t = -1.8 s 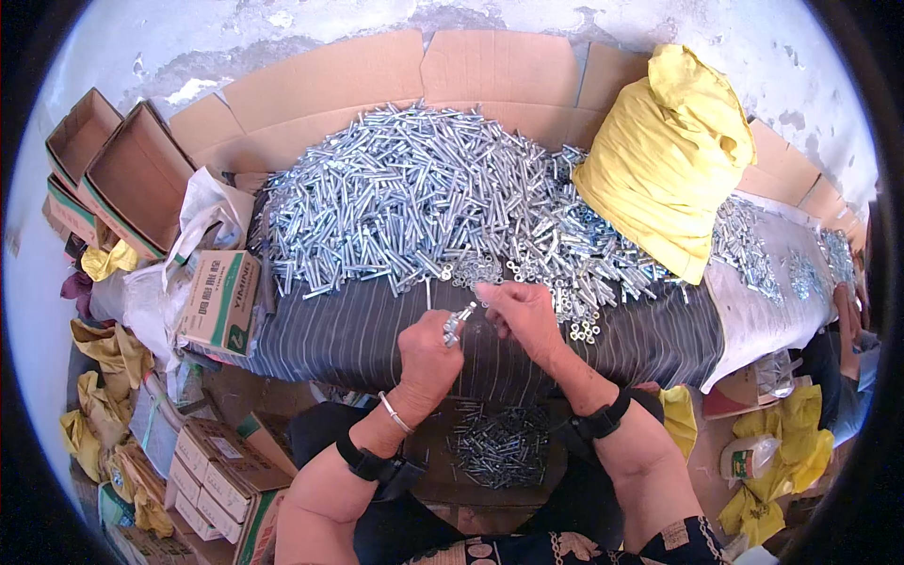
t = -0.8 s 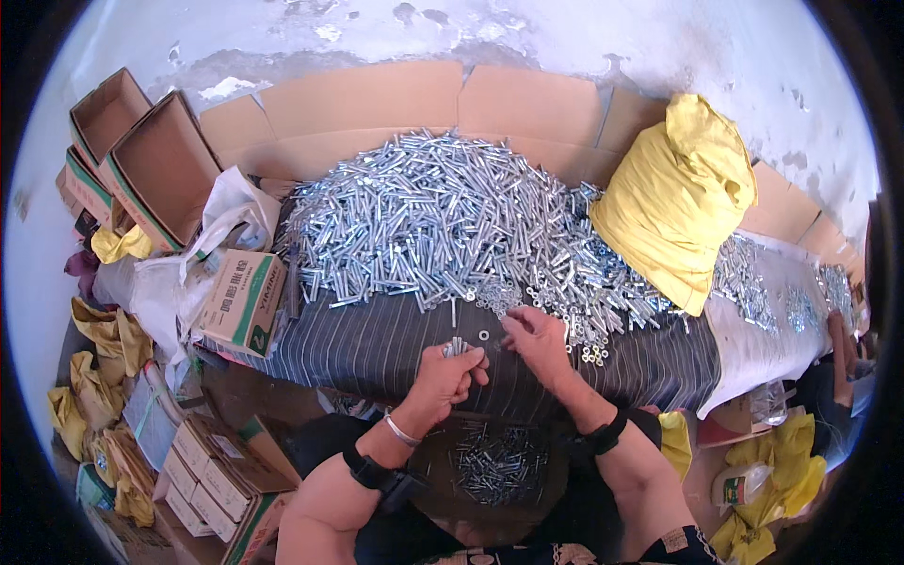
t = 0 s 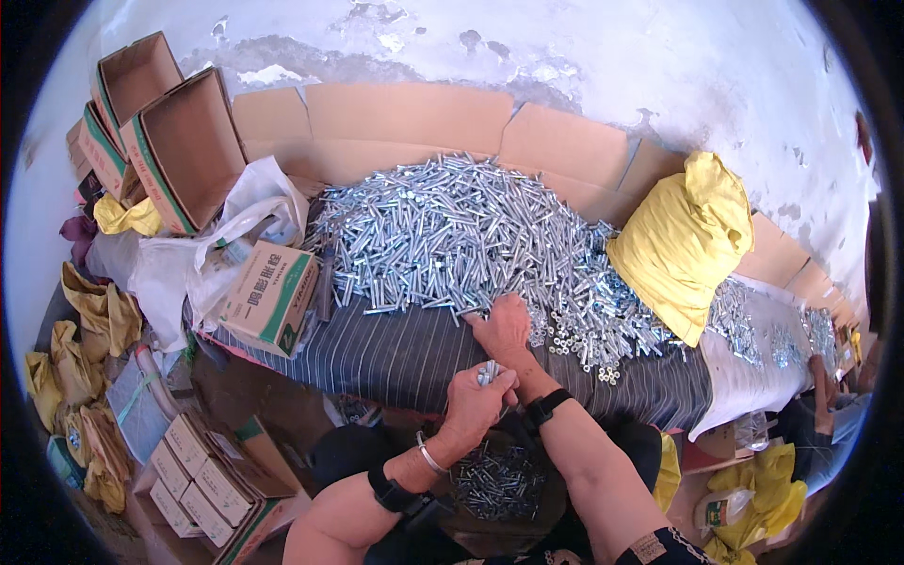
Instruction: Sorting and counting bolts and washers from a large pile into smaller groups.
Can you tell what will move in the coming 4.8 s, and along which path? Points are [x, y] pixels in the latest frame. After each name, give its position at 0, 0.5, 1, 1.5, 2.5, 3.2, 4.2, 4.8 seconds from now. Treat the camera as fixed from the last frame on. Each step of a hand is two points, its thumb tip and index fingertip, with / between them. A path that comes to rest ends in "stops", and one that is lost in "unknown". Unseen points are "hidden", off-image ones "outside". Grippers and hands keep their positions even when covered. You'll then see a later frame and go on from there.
bunch of silver bolts: [487, 373] [491, 374] [487, 366] [488, 366] [483, 355] [494, 341] [494, 348] [492, 350]
left hand: [510, 373]/[514, 381] [514, 374]/[516, 382] [510, 366]/[512, 373] [512, 366]/[513, 375] [499, 346]/[505, 356] [508, 334]/[514, 329] [509, 341]/[514, 341] [498, 337]/[503, 334]
right hand: [467, 318]/[494, 310] [470, 309]/[493, 304] [469, 307]/[494, 303] [476, 322]/[493, 320] [533, 336]/[541, 342] [525, 334]/[524, 342] [523, 348]/[515, 327] [527, 327]/[531, 308]

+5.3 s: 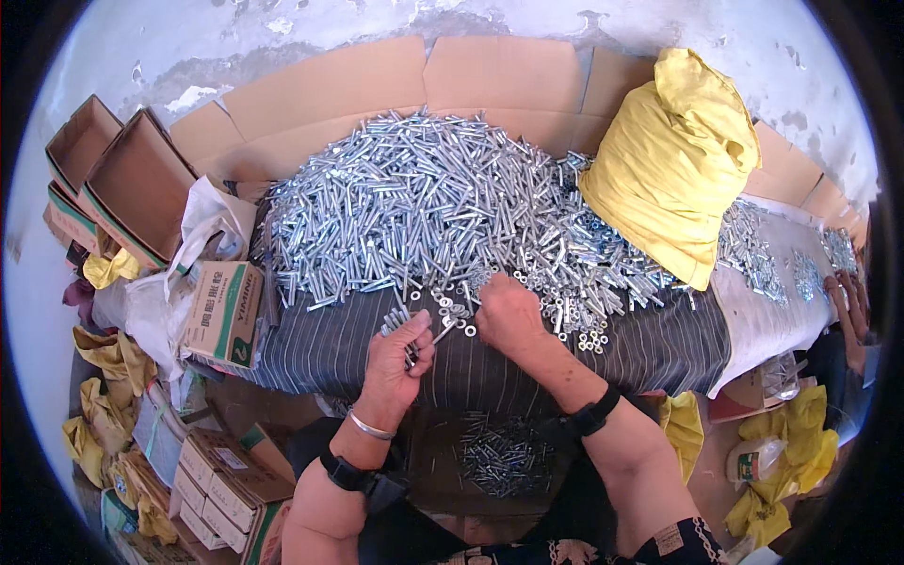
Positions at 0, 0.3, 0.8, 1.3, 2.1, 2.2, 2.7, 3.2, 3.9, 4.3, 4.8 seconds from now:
bunch of silver bolts: [403, 332] [405, 335] [407, 334] [424, 339] [432, 339] [436, 341] [428, 334] [386, 327] [425, 338] [390, 335] [385, 328]
left hand: [423, 317]/[422, 323] [424, 316]/[427, 320] [425, 318]/[429, 325] [444, 329]/[446, 331] [439, 314]/[455, 329] [441, 311]/[458, 330] [451, 330]/[455, 324] [393, 307]/[398, 303] [433, 324]/[443, 316] [396, 318]/[405, 317] [391, 314]/[398, 309]
right hand: [485, 307]/[490, 303] [492, 301]/[498, 298] [471, 309]/[488, 306] [473, 307]/[489, 307] [486, 305]/[480, 310] [482, 321]/[474, 322] [460, 313]/[455, 306] [454, 345]/[443, 338] [467, 303]/[465, 300] [431, 325]/[430, 296] [442, 345]/[436, 327]

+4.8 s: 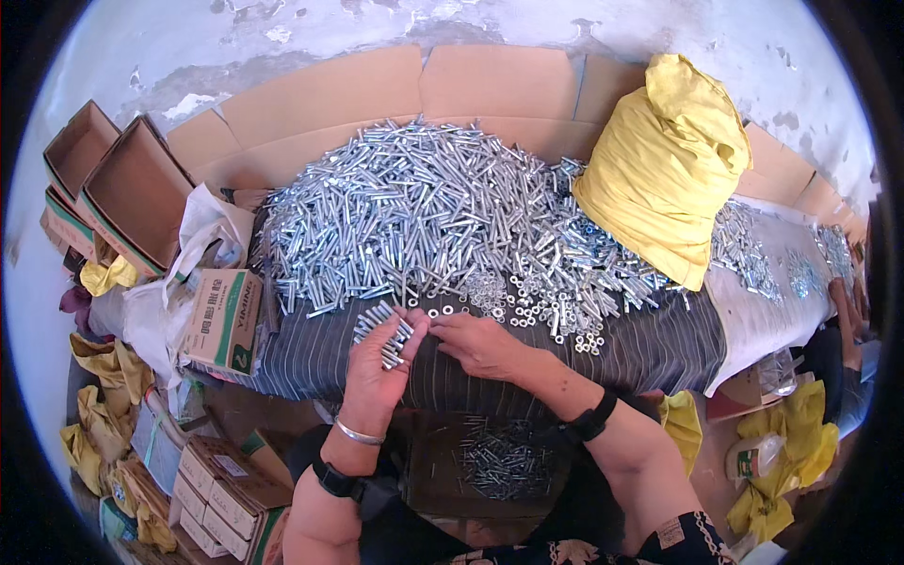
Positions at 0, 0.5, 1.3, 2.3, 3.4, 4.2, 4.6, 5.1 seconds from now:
bunch of silver bolts: [387, 333] [402, 333] [444, 337] [453, 339] [448, 350] [434, 341] [439, 340] [443, 342]
left hand: [393, 319]/[399, 314] [408, 315]/[420, 313] [464, 340]/[470, 342] [478, 345]/[481, 346] [470, 346]/[473, 350] [456, 341]/[459, 345] [461, 343]/[465, 346] [467, 346]/[468, 349]
right hand: [443, 349]/[437, 332] [445, 336]/[437, 317] [551, 292]/[551, 287] [519, 307]/[506, 299] [477, 335]/[476, 342] [495, 328]/[500, 327] [485, 338]/[491, 333] [497, 325]/[501, 320]

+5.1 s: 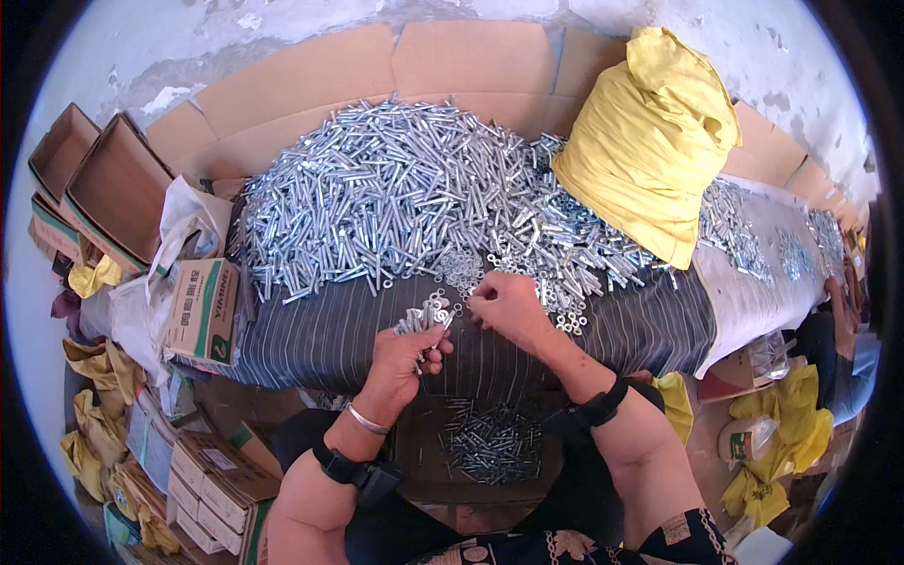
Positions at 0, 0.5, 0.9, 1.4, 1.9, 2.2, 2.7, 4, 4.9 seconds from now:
left hand: [441, 328]/[443, 331] [443, 325]/[447, 328] [436, 321]/[441, 323] [444, 324]/[449, 329] [450, 323]/[454, 330] [447, 324]/[452, 329] [451, 326]/[450, 328] [423, 321]/[426, 326] [439, 322]/[443, 327]
right hand: [472, 306]/[477, 301] [459, 311]/[460, 309] [510, 273]/[508, 271] [493, 301]/[498, 298] [468, 305]/[470, 303] [467, 308]/[465, 307] [460, 305]/[463, 311] [449, 290]/[452, 292] [456, 305]/[451, 302]

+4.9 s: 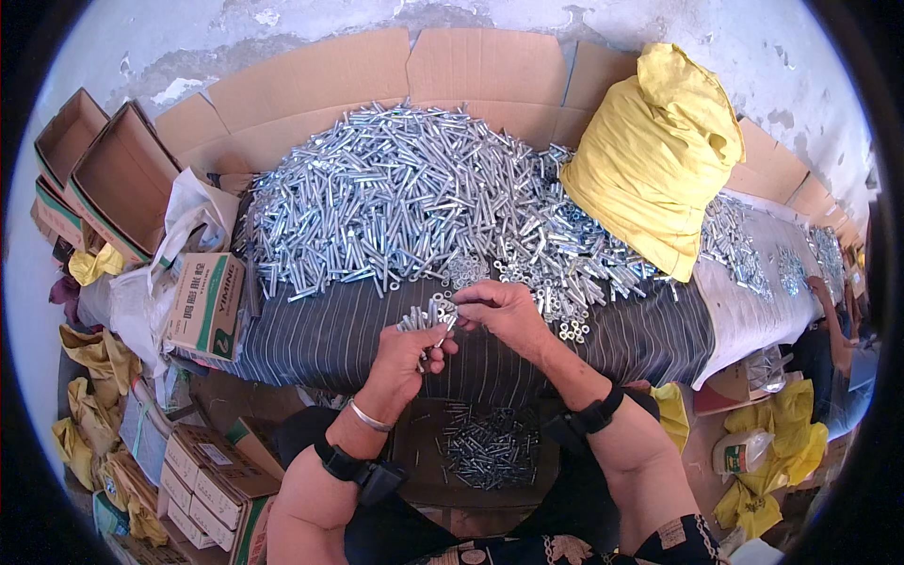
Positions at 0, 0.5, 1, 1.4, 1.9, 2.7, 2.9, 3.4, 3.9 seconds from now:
bunch of silver bolts: [421, 325] [429, 324] [407, 320] [443, 340] [437, 330] [421, 329] [421, 330] [399, 321] [409, 326]
left hand: [445, 325]/[448, 330] [443, 323]/[441, 320] [437, 330]/[438, 336] [466, 354]/[463, 361] [460, 337]/[466, 345] [450, 330]/[454, 337] [445, 327]/[452, 330] [423, 317]/[427, 321] [437, 326]/[442, 331]
right hand: [463, 309]/[457, 306] [478, 282]/[475, 299] [477, 302]/[474, 291] [546, 296]/[550, 294] [523, 279]/[522, 268] [473, 304]/[470, 303] [460, 316]/[458, 320] [450, 321]/[457, 319] [472, 311]/[473, 305]

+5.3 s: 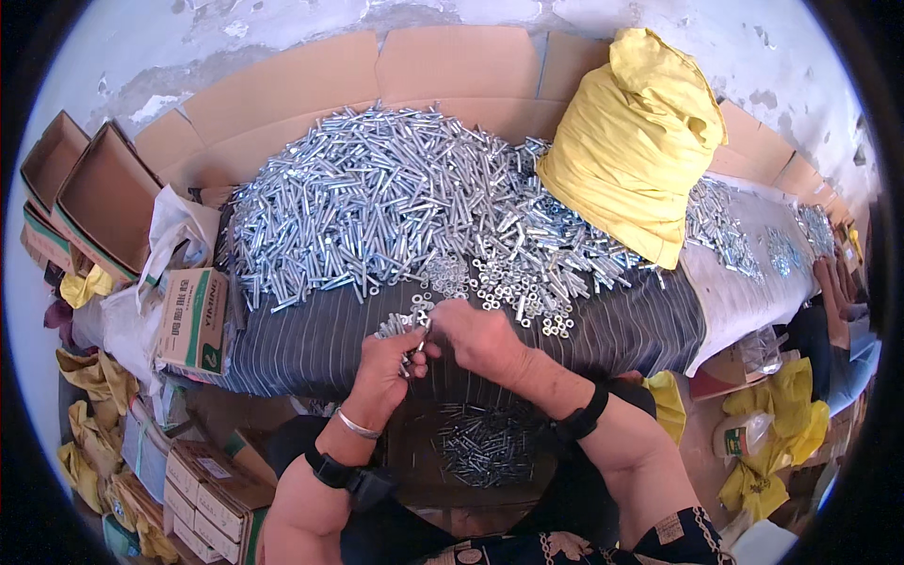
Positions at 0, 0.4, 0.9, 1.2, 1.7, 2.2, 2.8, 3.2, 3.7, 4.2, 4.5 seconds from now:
bunch of silver bolts: [400, 331] [403, 328] [408, 329] [408, 328] [407, 329] [420, 330] [405, 324] [420, 333] [395, 323] [388, 332] [398, 331]
right hand: [456, 327]/[442, 310] [484, 290]/[488, 290] [475, 300]/[486, 295] [458, 302]/[456, 309] [451, 311]/[447, 308] [448, 305]/[451, 309] [449, 306]/[445, 306] [442, 294]/[453, 316] [446, 297]/[438, 288] [450, 339]/[455, 335] [443, 314]/[442, 315]

